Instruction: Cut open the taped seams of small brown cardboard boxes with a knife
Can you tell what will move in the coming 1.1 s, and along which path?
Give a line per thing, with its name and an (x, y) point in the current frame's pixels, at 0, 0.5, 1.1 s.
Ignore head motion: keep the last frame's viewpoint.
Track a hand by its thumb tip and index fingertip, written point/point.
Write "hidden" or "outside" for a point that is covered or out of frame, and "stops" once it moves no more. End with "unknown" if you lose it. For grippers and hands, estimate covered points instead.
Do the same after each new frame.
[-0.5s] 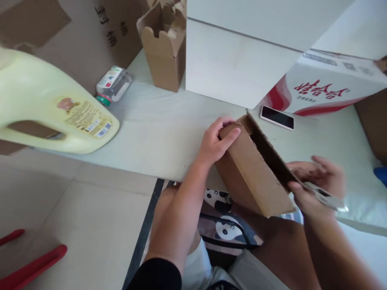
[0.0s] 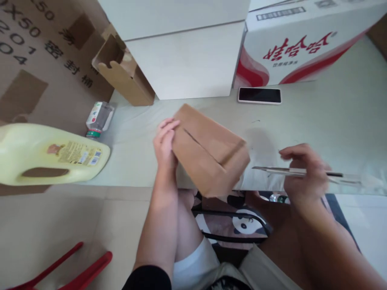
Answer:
small brown cardboard box: (209, 151) (229, 126) (317, 143)
white utility knife: (282, 181) (291, 176) (323, 198)
left hand: (172, 127)/(179, 125) (197, 133)/(216, 146) (226, 148)/(210, 128)

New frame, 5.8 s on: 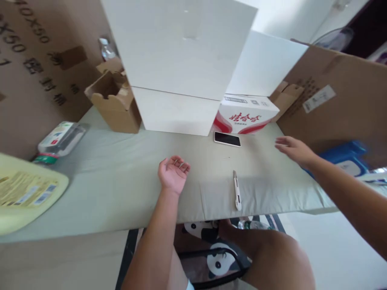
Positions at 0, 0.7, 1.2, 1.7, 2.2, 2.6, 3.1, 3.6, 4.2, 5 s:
small brown cardboard box: (116, 105) (96, 116) (132, 207) (224, 183) (270, 174) (268, 178) (268, 174) (252, 167) (250, 174) (247, 164)
left hand: (168, 158)/(176, 158) (128, 169)/(133, 170) (85, 183)/(101, 169) (184, 174)/(189, 164) (199, 166)/(198, 166) (198, 166)/(194, 168) (196, 170)/(194, 170) (200, 166)/(193, 164) (205, 167)/(200, 159) (186, 161)/(190, 163)
right hand: (262, 143)/(264, 141) (114, 119)/(104, 108) (210, 192)/(198, 196) (239, 185)/(234, 168) (276, 188)/(263, 188) (282, 197)/(262, 198) (280, 185)/(260, 171) (254, 183)/(248, 175) (255, 186)/(250, 172) (263, 188)/(253, 165)

